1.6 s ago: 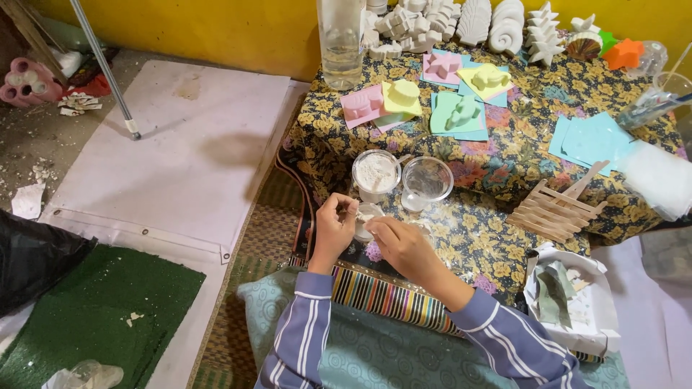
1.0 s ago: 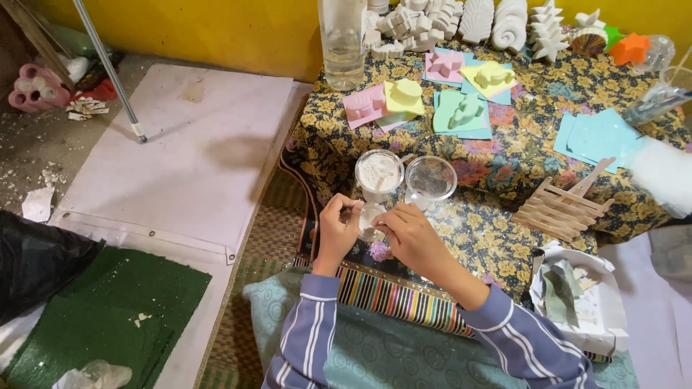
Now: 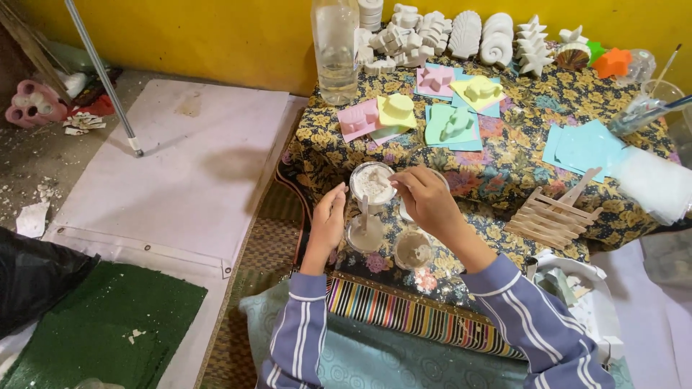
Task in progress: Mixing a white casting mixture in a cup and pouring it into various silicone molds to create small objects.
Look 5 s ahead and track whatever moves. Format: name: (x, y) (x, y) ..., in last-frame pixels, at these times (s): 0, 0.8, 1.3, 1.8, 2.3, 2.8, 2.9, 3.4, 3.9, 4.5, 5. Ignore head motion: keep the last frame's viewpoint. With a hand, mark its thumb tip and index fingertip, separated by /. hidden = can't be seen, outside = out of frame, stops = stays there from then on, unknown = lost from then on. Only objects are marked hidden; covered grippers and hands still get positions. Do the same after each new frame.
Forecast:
clear plastic spoon: (387, 180) (396, 184) (401, 182) (403, 183) (425, 191) (428, 251) (427, 253) (432, 256) (431, 255) (436, 263) (441, 262)
left hand: (341, 195)/(344, 183) (331, 222)/(323, 204) (432, 292)/(390, 253) (425, 261)/(408, 242) (431, 250)/(399, 228) (430, 253)/(400, 225) (432, 255)/(404, 225) (426, 260)/(400, 227) (432, 266)/(411, 233) stops
right hand: (393, 179)/(391, 178) (418, 171)/(406, 179) (423, 170)/(411, 173) (430, 167)/(415, 171) (469, 182)/(449, 185) (446, 254)/(434, 256) (439, 264)/(430, 265) (440, 275)/(437, 262) (448, 265)/(439, 256) (457, 282)/(450, 273) (462, 284)/(455, 276)

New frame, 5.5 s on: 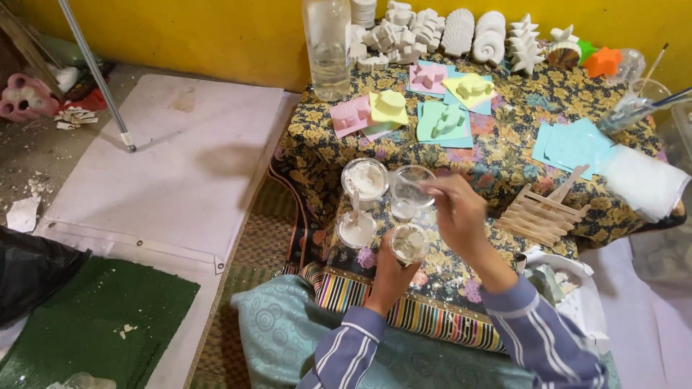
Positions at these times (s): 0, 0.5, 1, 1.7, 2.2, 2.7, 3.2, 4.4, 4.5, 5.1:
clear plastic spoon: (414, 186) (382, 172) (382, 183) (392, 181) (405, 193) (417, 255) (414, 252) (416, 256) (416, 255) (424, 256)
right hand: (435, 185)/(423, 185) (393, 162)/(390, 170) (400, 169)/(389, 178) (419, 163)/(407, 167) (446, 180)/(431, 184) (435, 273)/(421, 265) (424, 262)/(418, 258) (430, 254)/(423, 256) (429, 254)/(422, 258) (443, 272)/(433, 262)

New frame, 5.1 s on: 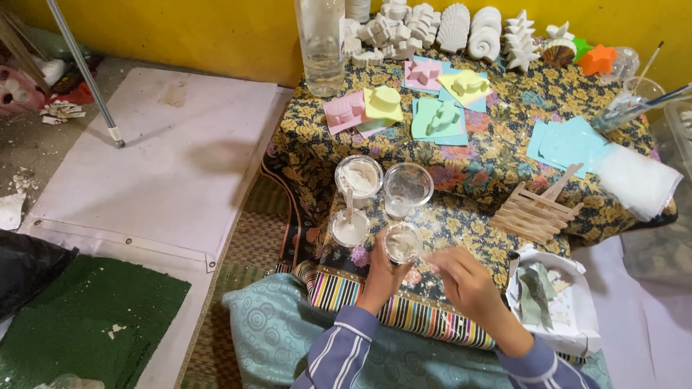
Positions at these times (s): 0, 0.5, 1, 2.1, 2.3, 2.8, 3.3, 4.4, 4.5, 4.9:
clear plastic spoon: (417, 254) (425, 263) (419, 267) (421, 267) (430, 223) (368, 188) (384, 182) (401, 181) (407, 192) (422, 243)
right hand: (436, 270)/(426, 259) (448, 291)/(441, 278) (441, 288)/(431, 274) (442, 284)/(434, 274) (453, 239)/(440, 229) (374, 198)/(371, 193) (403, 172)/(390, 178) (439, 176)/(422, 180) (449, 186)/(431, 189) (452, 248)/(438, 248)

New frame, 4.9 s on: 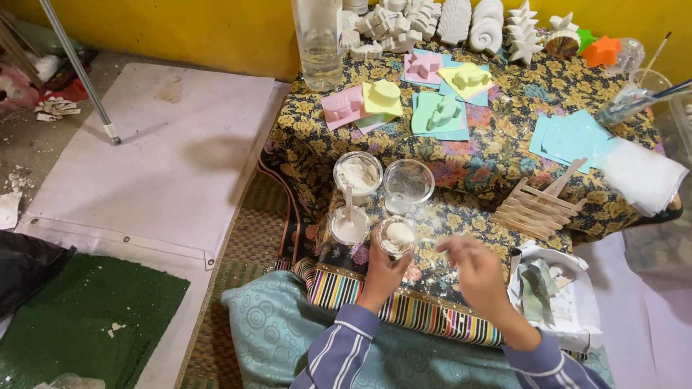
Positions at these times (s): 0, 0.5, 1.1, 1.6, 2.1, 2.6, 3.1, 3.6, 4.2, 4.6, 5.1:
clear plastic water bottle: (319, 40) (319, 40) (319, 40) (319, 40) (328, 20) (513, 115) (497, 244) (505, 243) (510, 241) (507, 240) (485, 236)
white bottle cap: hidden hidden hidden outside outside (583, 32) (522, 217) (554, 232) (561, 233) (554, 222) (417, 270)
clear plastic spoon: (422, 240) (418, 253) (372, 165) (387, 157) stops
small clear mixing cup: (398, 238) (398, 241) (398, 241) (399, 236) (403, 240) (405, 238) (416, 238) stops
left hand: (412, 253)/(386, 222) (416, 257)/(389, 223) (414, 247)/(391, 219) (413, 253)/(396, 226) (414, 258)/(396, 224) (411, 258)/(393, 226) (430, 288)/(391, 242) (548, 239)/(547, 190) (570, 246)/(542, 188) (568, 236)/(533, 193) (421, 274)/(412, 254)
right hand: (453, 245)/(438, 245) (442, 265)/(434, 259) (380, 159)/(381, 161) (307, 59)/outside (306, 30)/outside (478, 142)/(516, 85) (461, 253)/(511, 218) (462, 251)/(511, 219) (467, 250)/(508, 221) (460, 251)/(507, 220) (456, 249)/(504, 210)

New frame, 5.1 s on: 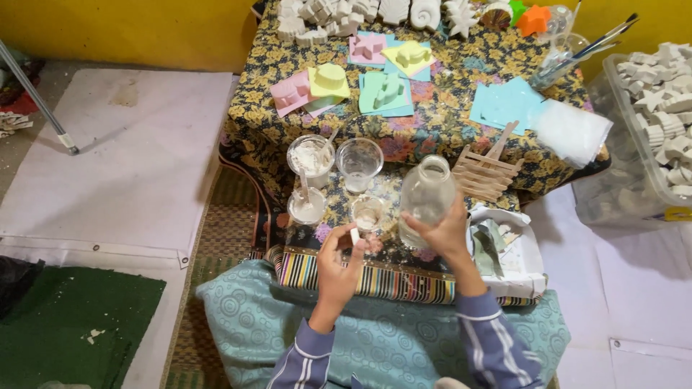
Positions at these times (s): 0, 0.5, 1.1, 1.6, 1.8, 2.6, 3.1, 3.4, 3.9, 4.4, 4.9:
clear plastic water bottle: (427, 201) (434, 241) (437, 247) (438, 248) (438, 249) (437, 250) (417, 241) (411, 231) (412, 210) outside (279, 12)
white bottle cap: (355, 236) (338, 225) (336, 225) (336, 227) (335, 227) (336, 229) (340, 209) (358, 190) (412, 159) hidden hidden
left hand: (366, 241)/(359, 225) (347, 230)/(346, 219) (345, 230)/(346, 220) (345, 232)/(347, 221) (345, 232)/(347, 222) (346, 234)/(345, 223) (365, 222)/(353, 197) (386, 204)/(381, 172) (360, 197)/(368, 150) (337, 250)/(329, 234) (327, 219)/(295, 193)
right hand: (404, 216)/(444, 176) (422, 261)/(431, 207) (427, 271)/(433, 215) (430, 270)/(435, 214) (431, 270)/(435, 214) (431, 273)/(437, 216) (415, 270)/(423, 204) (406, 263)/(419, 195) (398, 245)/(420, 171) outside (263, 18)/outside

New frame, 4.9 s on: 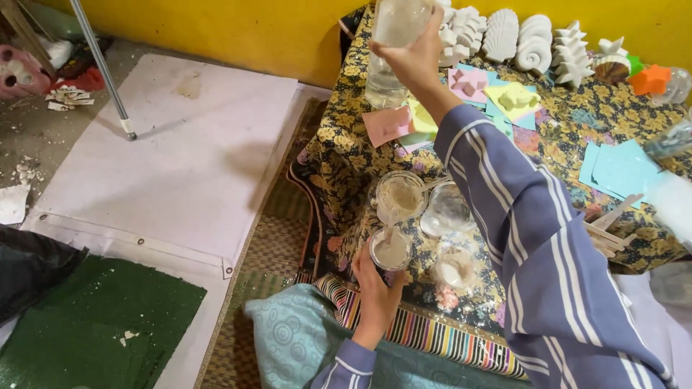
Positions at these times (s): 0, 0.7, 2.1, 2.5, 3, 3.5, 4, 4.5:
clear plastic water bottle: (397, 45) (397, 70) stops
wooden stirring stick: (389, 230) (384, 248) (403, 280) (412, 265) (394, 267) (397, 266) (396, 265) hidden
small clear mixing cup: (389, 251) (391, 275) (406, 293) (406, 288) (403, 284) (406, 279) stops
left hand: (401, 274)/(371, 240) (395, 277)/(377, 247) (380, 240)/(377, 234) (374, 235)/(375, 228) (382, 237)/(382, 230) (380, 232)/(386, 232) (378, 232)/(383, 237) (378, 232)/(383, 238)
right hand: (369, 46)/outside (382, 236)/(375, 221) (406, 276)/(406, 272) (423, 252)/(417, 257) (400, 269)/(397, 265) (401, 272)/(396, 268) (394, 267)/(396, 270) (393, 262)/(383, 263)

